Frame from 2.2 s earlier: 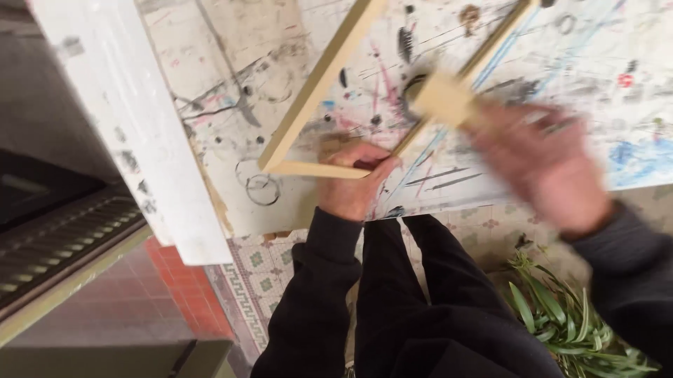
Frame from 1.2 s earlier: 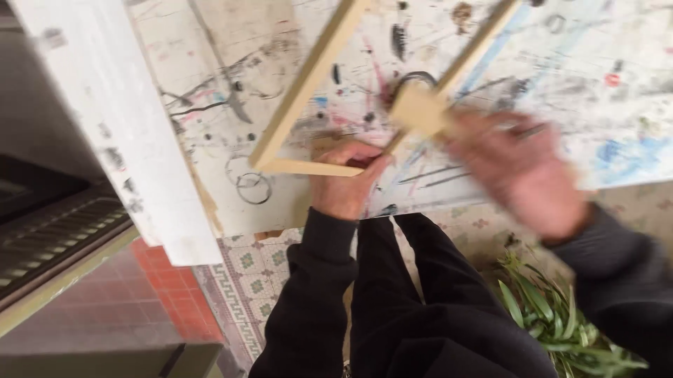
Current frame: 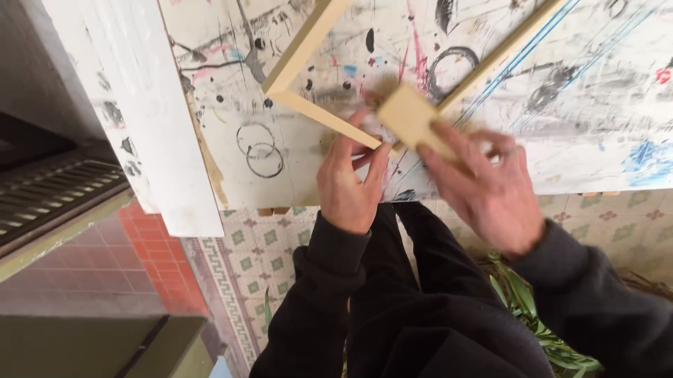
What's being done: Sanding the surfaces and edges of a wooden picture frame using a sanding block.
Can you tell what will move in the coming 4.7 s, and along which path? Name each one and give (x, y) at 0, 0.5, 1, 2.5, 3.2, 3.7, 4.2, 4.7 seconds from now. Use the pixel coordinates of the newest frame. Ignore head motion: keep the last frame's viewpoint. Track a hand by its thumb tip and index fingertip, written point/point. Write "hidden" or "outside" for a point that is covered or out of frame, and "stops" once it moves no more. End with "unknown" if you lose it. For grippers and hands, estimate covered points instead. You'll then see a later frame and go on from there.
wooden picture frame: (310, 40) (294, 50) (301, 52) (304, 47) (340, 19) (446, 31) (528, 97) outside
wooden sanding block: (426, 131) (449, 106) (449, 127) (422, 152) (433, 132) (571, 171) (581, 199) (613, 182)
left hand: (388, 146)/(363, 108) (385, 145)/(346, 96) (389, 146)/(354, 99) (387, 146)/(352, 97) (394, 147)/(364, 100) (394, 154)/(366, 113) (403, 153)/(393, 133) (412, 157)/(407, 96)
right hand: (450, 167)/(439, 141) (438, 174)/(430, 138) (432, 180)/(432, 149) (426, 192)/(424, 164) (453, 177)/(438, 146) (559, 212)/(569, 192) (561, 234)/(586, 202) (582, 232)/(616, 195)

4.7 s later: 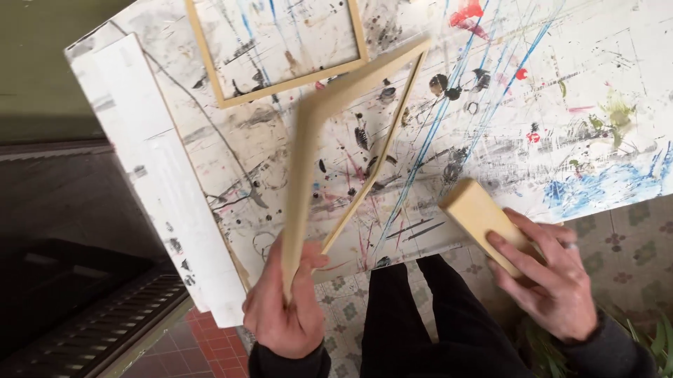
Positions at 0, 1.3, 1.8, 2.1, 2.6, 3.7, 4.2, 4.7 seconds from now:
wooden picture frame: (310, 142) (426, 216) (425, 211) (428, 213) (427, 210) (433, 204) (431, 209) (434, 211)
wooden sanding block: (492, 226) (367, 191) (360, 197) (366, 192) (361, 198) (366, 201) (362, 176) (386, 168)
left hand: (298, 256)/(287, 229) (332, 226)/(321, 218) (330, 228)/(319, 221) (333, 227)/(323, 221) (330, 227)/(321, 220) (334, 227)/(323, 221) stops
right hand: (492, 266)/(489, 236) (377, 214)/(368, 200) (377, 219)/(363, 209) (381, 217)/(366, 205) (383, 224)/(364, 210) (384, 227)/(371, 213) (376, 215)/(363, 198) (394, 205)/(379, 189)

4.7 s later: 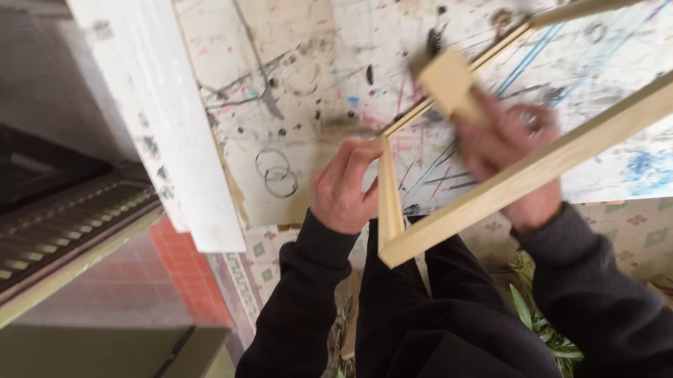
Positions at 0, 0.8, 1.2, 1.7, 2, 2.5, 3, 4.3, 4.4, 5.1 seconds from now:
wooden picture frame: (547, 163) (545, 162) (550, 165) (554, 175) (556, 171) (571, 160) (567, 161) (578, 158) (574, 164) (579, 146)
wooden sanding block: (463, 97) (483, 65) (432, 108) (495, 51) (500, 58) (465, 104) (512, 38) (480, 77) (508, 67) (496, 53)
left hand: (387, 162)/(378, 145) (398, 133)/(397, 121) (401, 135)/(402, 123) (398, 133)/(398, 119) (401, 132)/(400, 118) (404, 132)/(404, 118) (403, 132)/(402, 116) (405, 133)/(405, 117) stops
right hand: (456, 148)/(446, 124) (466, 109)/(458, 79) (452, 139)/(439, 112) (483, 110)/(478, 85) (475, 116)/(465, 96) (533, 88)/(516, 76) (504, 111)/(474, 98) (502, 101)/(491, 79) (506, 101)/(495, 76) (510, 88)/(505, 68)

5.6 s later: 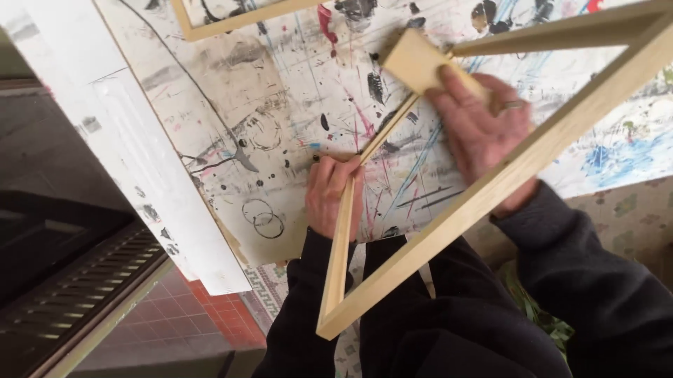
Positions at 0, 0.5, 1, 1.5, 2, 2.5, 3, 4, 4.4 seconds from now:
wooden picture frame: (515, 171) (517, 173) (519, 169) (500, 170) (491, 175) (485, 170) (490, 158) (458, 149) (470, 169)
wooden sanding block: (436, 76) (443, 80) (451, 77) (456, 93) (455, 102) (448, 109) (434, 116) (431, 71) (427, 99)
right hand: (441, 127)/(431, 101) (448, 125)/(434, 100) (451, 123)/(438, 98) (457, 123)/(439, 102) (461, 127)/(449, 106) (459, 126)/(440, 112) (461, 130)/(436, 112) (436, 111)/(418, 89) (441, 128)/(426, 103)

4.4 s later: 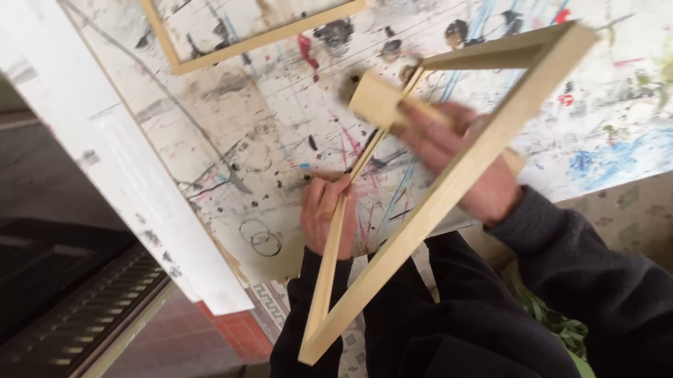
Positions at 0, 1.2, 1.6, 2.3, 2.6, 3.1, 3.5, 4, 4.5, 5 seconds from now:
wooden picture frame: (457, 181) (206, 65) (205, 70) (206, 75) (212, 86) (235, 111) (228, 110) (196, 123) (226, 147) (234, 157)
wooden sanding block: (410, 116) (441, 117) (431, 95) (424, 120) (415, 132) (427, 91) (380, 158) (379, 132) (383, 117) (374, 171)
left hand: (354, 189)/(350, 177) (352, 182)/(347, 174) (349, 183)/(344, 174) (350, 182)/(345, 174) (347, 183)/(342, 175) (346, 182)/(340, 177) (345, 181)/(338, 179) (330, 194)/(319, 182) (323, 190)/(307, 174) (324, 191)/(293, 166)
right hand: (426, 143)/(409, 120) (447, 138)/(431, 117) (439, 133)/(419, 113) (447, 134)/(424, 116) (440, 141)/(414, 127) (428, 135)/(409, 119) (409, 169)/(384, 157) (392, 173)/(373, 152) (391, 167)/(373, 157) (394, 191)/(375, 180)

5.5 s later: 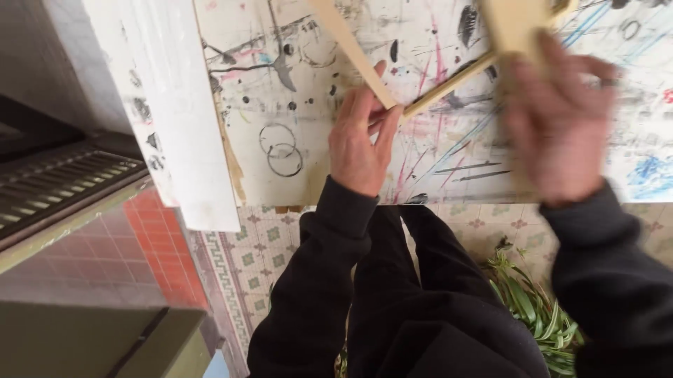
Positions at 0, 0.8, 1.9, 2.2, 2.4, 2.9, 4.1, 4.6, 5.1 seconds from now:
wooden picture frame: (347, 44) (368, 65) outside outside outside outside (538, 166) (531, 155) (533, 155)
wooden sanding block: (520, 37) (440, 113) (460, 94) (555, 135) (550, 191) (576, 189) (435, 113) (425, 126) (426, 126)
left hand: (395, 114)/(377, 69) (395, 115)/(378, 72) (396, 121)/(383, 77) (402, 122)/(386, 78) (404, 123)/(388, 79) (402, 137)/(401, 114) (394, 147)/(388, 133) stops
right hand: (498, 104)/(498, 67) (428, 167)/(422, 137) (466, 151)/(460, 119) (538, 184)/(548, 152) (534, 226)/(547, 204) (555, 227)/(581, 193) (433, 159)/(425, 135) (425, 167)/(419, 142) (427, 170)/(422, 144)

